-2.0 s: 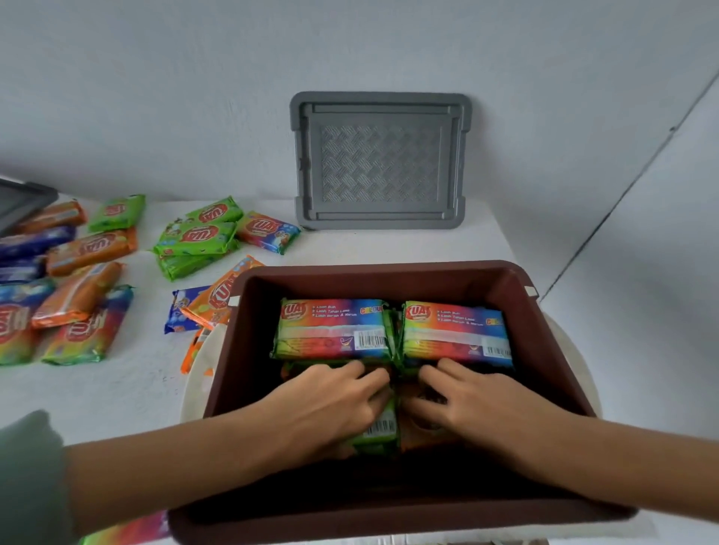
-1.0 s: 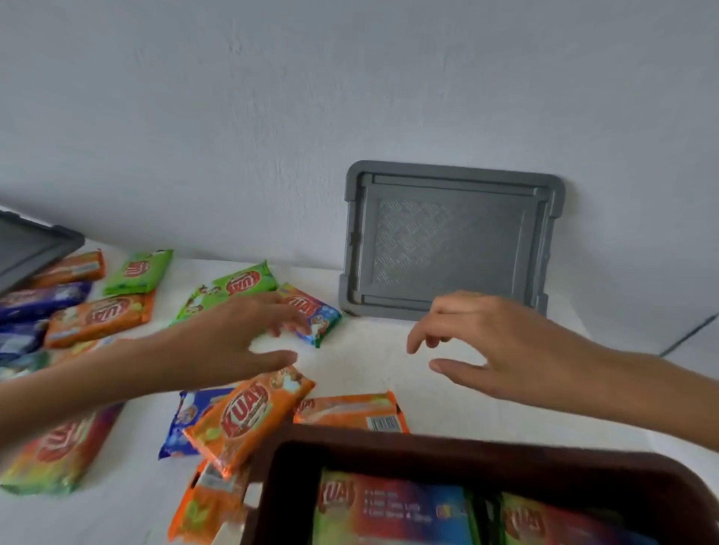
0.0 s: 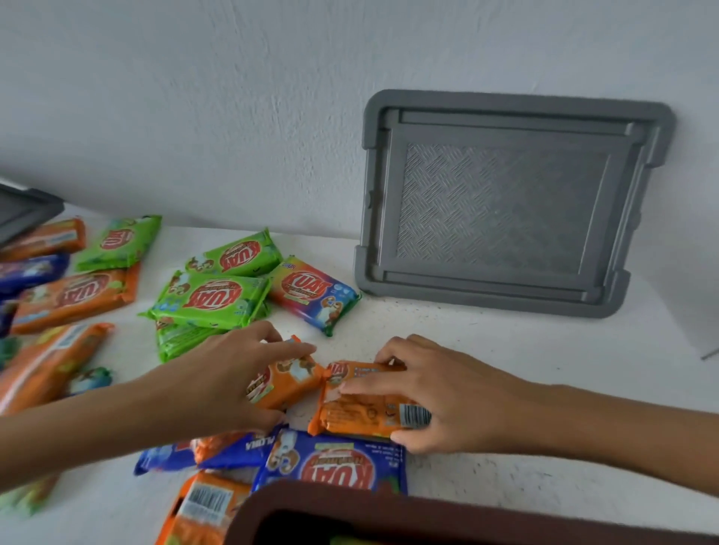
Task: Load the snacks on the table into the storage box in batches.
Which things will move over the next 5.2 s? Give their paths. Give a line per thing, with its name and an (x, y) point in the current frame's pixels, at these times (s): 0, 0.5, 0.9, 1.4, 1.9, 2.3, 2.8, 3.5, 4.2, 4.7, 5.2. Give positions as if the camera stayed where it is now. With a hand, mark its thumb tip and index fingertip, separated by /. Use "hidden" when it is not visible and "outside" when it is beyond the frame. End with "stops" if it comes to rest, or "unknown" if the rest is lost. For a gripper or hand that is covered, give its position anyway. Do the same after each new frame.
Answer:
orange snack packet: (256, 402) (316, 372) hidden outside outside outside outside outside outside outside hidden
orange snack packet: (376, 400) (517, 398) hidden outside outside outside outside outside outside outside hidden
blue snack packet: (202, 453) (202, 453) (202, 453) (202, 453) (202, 453) (202, 453) (224, 428) (227, 402) (240, 391) (291, 300) outside
blue snack packet: (333, 465) hidden hidden hidden hidden hidden (326, 479) (341, 446) (348, 432) (454, 299) outside
left hand: (301, 416)/(337, 338) (378, 480)/(431, 306) unknown
right hand: (375, 432)/(321, 380) (533, 460)/(432, 309) unknown

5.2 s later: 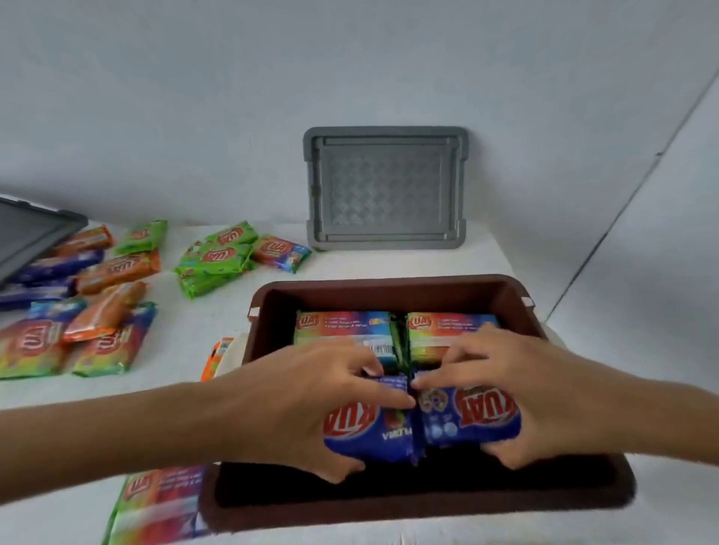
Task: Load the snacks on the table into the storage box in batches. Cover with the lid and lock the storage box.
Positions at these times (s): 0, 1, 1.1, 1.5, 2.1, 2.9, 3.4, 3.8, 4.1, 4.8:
blue snack packet: (357, 420) (356, 413) (342, 405) (342, 405) (342, 405) (342, 405) (342, 405) hidden hidden hidden
green snack packet: (213, 257) (213, 257) (213, 257) (213, 257) (221, 261) (265, 191) (356, 381) (361, 398) (357, 392) (345, 383)
rainbow snack packet: (281, 253) (281, 253) (281, 253) (281, 253) (274, 252) (350, 203) (458, 378) (461, 397) (454, 390) (459, 383)
left hand: (377, 470)/(437, 394) (393, 392)/(410, 367) (370, 333)/(390, 317) (230, 221)/(231, 180) (239, 271)/(236, 238) (287, 215)/(295, 158) (378, 436)/(393, 354) (394, 453)/(389, 392) (387, 450)/(399, 389) (350, 195)/(351, 148)
right hand: (467, 457)/(400, 377) (425, 416)/(384, 364) (411, 373)/(370, 330) (276, 216)/(252, 191) (262, 258)/(253, 235) (324, 224)/(302, 178) (451, 423)/(399, 346) (449, 441)/(395, 380) (443, 454)/(394, 391) (424, 219)/(419, 167)

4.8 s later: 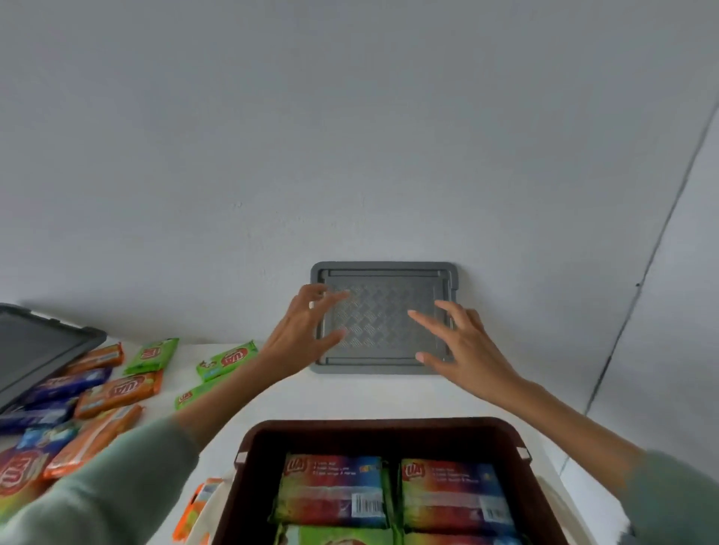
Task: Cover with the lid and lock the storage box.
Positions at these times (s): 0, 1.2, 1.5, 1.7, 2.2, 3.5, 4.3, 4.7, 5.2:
gray patterned box lid: (384, 318) (380, 268) (383, 323) (381, 426) (384, 538) (391, 543) (400, 528) (392, 532) (393, 540)
brown storage box: (388, 492) (388, 492) (388, 492) (388, 492) (388, 492) (388, 492) (388, 492) (388, 492) (386, 532)
left hand: (346, 329)/(348, 289) (339, 286)/(312, 236) (313, 323)/(287, 269) (304, 421)/(278, 352) (297, 517)/(266, 450) (252, 481)/(265, 435) (297, 477)/(274, 417) (256, 465)/(255, 413) (261, 503)/(255, 431)
right hand: (415, 354)/(409, 306) (427, 301)/(445, 259) (465, 353)/(471, 299) (479, 456)/(482, 389) outside/(505, 485) (531, 503)/(519, 488) (498, 487)/(516, 425) (506, 482)/(520, 426) (515, 494)/(525, 431)

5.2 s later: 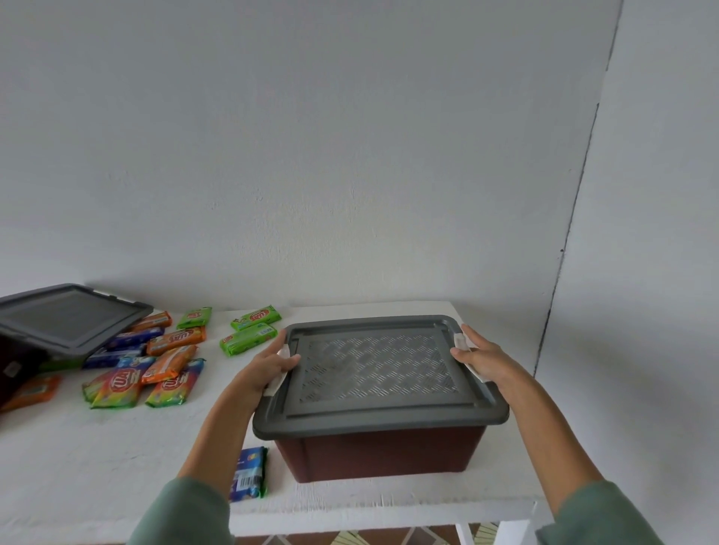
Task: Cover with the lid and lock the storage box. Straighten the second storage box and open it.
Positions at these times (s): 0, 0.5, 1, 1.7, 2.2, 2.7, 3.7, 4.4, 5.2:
gray patterned box lid: (377, 370) (380, 370) (380, 368) (375, 263) (372, 279) (372, 278) (368, 270) stops
brown storage box: (380, 440) (388, 446) (391, 447) (381, 327) (377, 343) (377, 334) (346, 306) stops
brown storage box: (16, 365) (16, 365) (16, 365) (16, 365) (16, 365) (16, 365) (16, 365) outside outside
left hand: (301, 357)/(292, 327) (296, 354)/(292, 326) (297, 352)/(294, 325) (309, 255)/(315, 232) (318, 273)/(323, 255) (320, 269)/(314, 258) (66, 295)/(82, 281) outside outside
right hand: (448, 347)/(458, 321) (447, 344)/(455, 319) (451, 349)/(457, 325) (427, 251)/(434, 238) (415, 272)/(415, 259) (414, 271)/(421, 260) (211, 280)/(211, 263) outside outside/(19, 325)

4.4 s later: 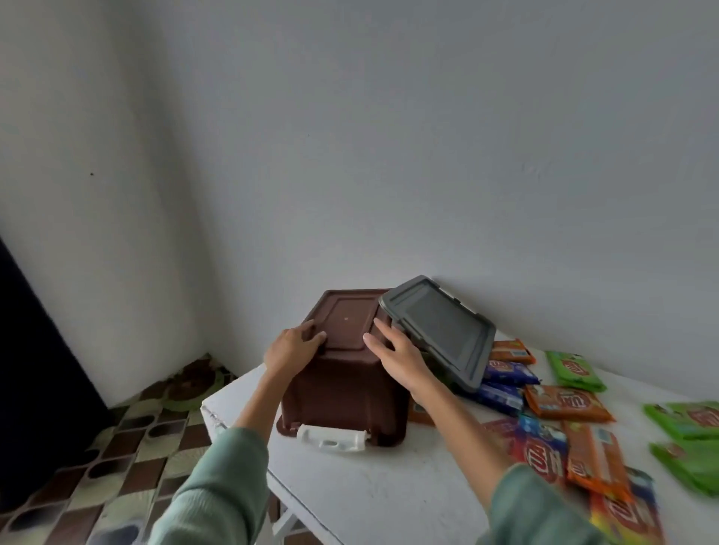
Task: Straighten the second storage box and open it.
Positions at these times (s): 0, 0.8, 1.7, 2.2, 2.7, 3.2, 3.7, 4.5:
brown storage box: (346, 365) (370, 391) outside hidden hidden hidden hidden hidden
left hand: (326, 332)/(314, 319) (362, 315)/(353, 297) (528, 306)/(489, 255) outside outside outside outside unknown
right hand: (363, 333)/(373, 316) (395, 365)/(462, 349) outside unknown

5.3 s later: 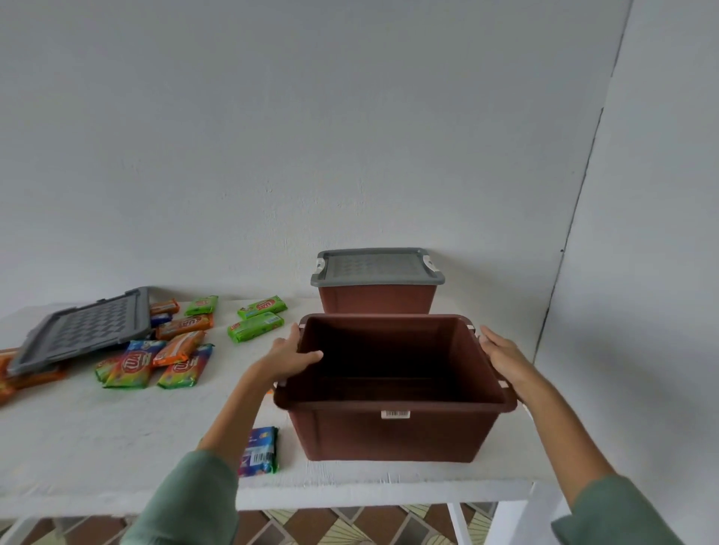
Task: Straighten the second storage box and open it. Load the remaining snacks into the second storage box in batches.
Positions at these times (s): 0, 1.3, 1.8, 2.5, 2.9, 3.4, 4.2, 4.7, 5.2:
orange snack packet: (179, 347) (179, 347) (172, 356) (168, 358) (185, 317) (327, 302) (370, 379) (370, 377) (346, 372)
orange snack packet: (280, 378) (280, 378) (276, 377) (258, 377) (220, 322) (384, 297) (417, 377) (416, 374) (409, 372)
left hand: (321, 350)/(293, 323) (188, 322)/(185, 307) (200, 348)/(195, 332) (194, 354)/(191, 341) (203, 320)/(196, 296) (340, 317)/(361, 283) (368, 381)/(387, 362) (366, 386)/(384, 363) (251, 314)/(262, 307)
right hand: (480, 336)/(482, 323) (276, 291)/(292, 269) (241, 376)/(258, 355) (252, 396)/(258, 359) (225, 340)/(241, 305) (379, 318)/(388, 279) (422, 381)/(402, 361) (417, 373)/(404, 358) (264, 318)/(264, 291)

